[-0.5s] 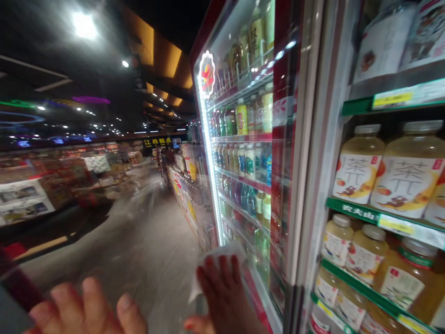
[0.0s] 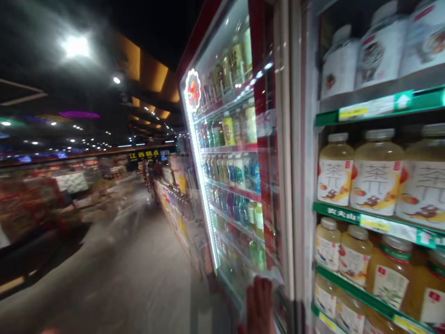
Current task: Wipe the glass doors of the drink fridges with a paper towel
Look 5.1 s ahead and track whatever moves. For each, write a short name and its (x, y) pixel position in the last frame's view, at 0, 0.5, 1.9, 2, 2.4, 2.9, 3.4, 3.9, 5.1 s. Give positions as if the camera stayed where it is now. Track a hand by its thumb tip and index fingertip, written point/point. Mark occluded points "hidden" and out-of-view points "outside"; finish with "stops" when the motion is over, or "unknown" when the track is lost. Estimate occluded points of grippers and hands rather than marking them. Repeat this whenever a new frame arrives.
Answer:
white paper towel: (244, 268) (274, 249) hidden hidden (220, 150) (249, 245) outside outside (274, 180)
glass fridge door: hidden (163, 277) (178, 327) (178, 332) outside (173, 316) (165, 317) (159, 316) (180, 308)

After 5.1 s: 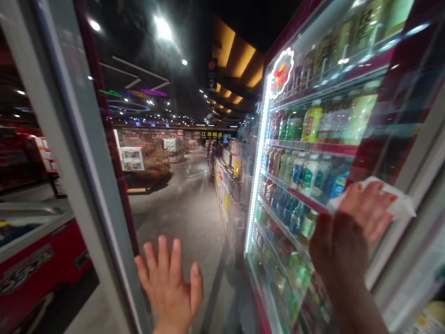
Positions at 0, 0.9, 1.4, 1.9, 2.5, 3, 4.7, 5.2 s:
white paper towel: (372, 201) (198, 178) (285, 177) (283, 250) (244, 307) hidden (209, 227) (164, 180)
glass fridge door: (229, 260) (219, 278) (223, 272) (219, 262) (216, 266) (226, 266) hidden hidden
left hand: (191, 262)/(175, 246) (166, 300)/(126, 295) (183, 271)/(169, 257) (186, 264)/(175, 249) stops
right hand: (299, 227)/(321, 200) (174, 231)/(153, 208) (230, 225)/(224, 199) (258, 269)/(263, 250) (238, 309)/(228, 290) unknown

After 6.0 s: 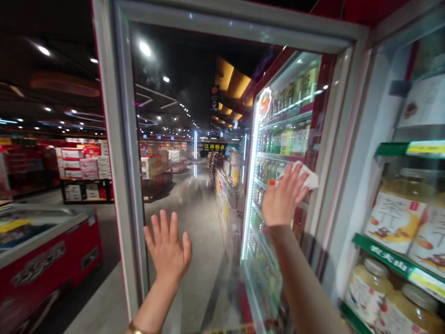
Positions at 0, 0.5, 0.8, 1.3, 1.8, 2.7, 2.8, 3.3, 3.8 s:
white paper towel: (299, 178) (287, 250) (241, 286) (281, 286) (287, 297) (279, 313) (234, 330) outside outside
glass fridge door: (226, 260) (225, 250) (219, 250) (223, 253) (222, 283) (221, 313) (224, 315) (222, 309) (219, 303)
left hand: (184, 234)/(174, 217) (179, 241)/(171, 222) (179, 247)/(171, 228) (182, 298)/(178, 285) (186, 304)/(184, 302) (183, 333)/outside outside outside outside
right hand: (267, 185)/(286, 167) (255, 262)/(266, 243) (230, 300)/(224, 282) (252, 295)/(260, 281) (260, 298)/(273, 289) (253, 306)/(266, 298) outside outside outside

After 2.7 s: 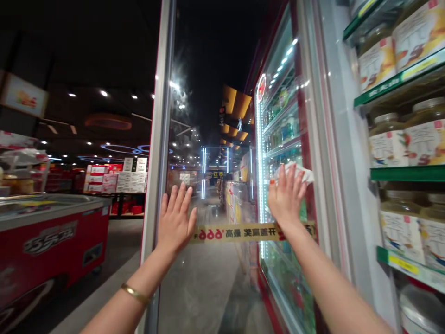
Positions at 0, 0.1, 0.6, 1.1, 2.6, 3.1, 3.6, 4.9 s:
white paper towel: (293, 176) (248, 204) (258, 250) (225, 310) (235, 260) (191, 220) (303, 263) (301, 311)
glass fridge door: (233, 186) (236, 184) (233, 188) (231, 192) (236, 190) (235, 194) (235, 193) (233, 196)
left hand: (194, 209)/(191, 189) (194, 210)/(190, 189) (199, 239)/(195, 217) (193, 271)/(189, 250) outside/(181, 312) outside (193, 308)/(188, 287) (196, 308)/(190, 289)
right hand: (266, 187)/(278, 168) (232, 226)/(234, 203) (242, 267)/(245, 245) (224, 328)/(219, 301) (229, 286)/(218, 267) (179, 258)/(172, 235) (273, 280)/(280, 260) (276, 332)/(282, 305)

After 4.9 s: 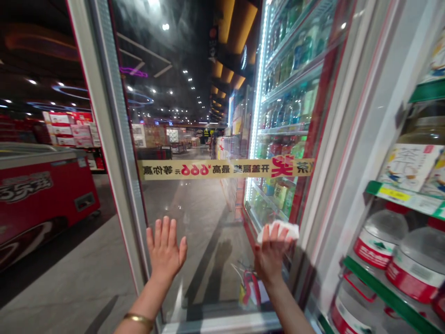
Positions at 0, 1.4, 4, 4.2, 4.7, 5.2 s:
white paper towel: (279, 232) (222, 194) hidden (286, 244) (282, 203) (240, 182)
left hand: (184, 235)/(174, 222) (175, 259)/(169, 244) (216, 275)/(226, 262) (211, 255)/(215, 243) (186, 241)/(185, 226) (182, 234)/(179, 219)
right hand: (254, 246)/(263, 229) (206, 220)/(200, 202) unknown

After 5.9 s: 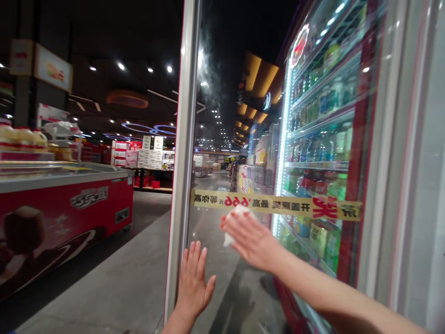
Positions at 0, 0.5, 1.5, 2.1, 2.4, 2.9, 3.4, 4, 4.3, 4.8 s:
white paper towel: (236, 225) (309, 222) (279, 211) (270, 295) (344, 267) (329, 214) (266, 193) (247, 228) (274, 195) (263, 186)
left hand: (211, 267)/(207, 248) (214, 266)/(210, 247) (215, 273)/(211, 255) (218, 250)/(219, 232) (218, 252)/(219, 234) stops
right hand: (237, 240)/(225, 225) (284, 245)/(282, 225) (256, 235)/(257, 215) (272, 297)/(262, 281) (298, 281)/(296, 256) (297, 228)/(318, 211) (255, 207)/(258, 185) (246, 235)/(237, 218) (257, 212)/(260, 192) (252, 200)/(257, 179)

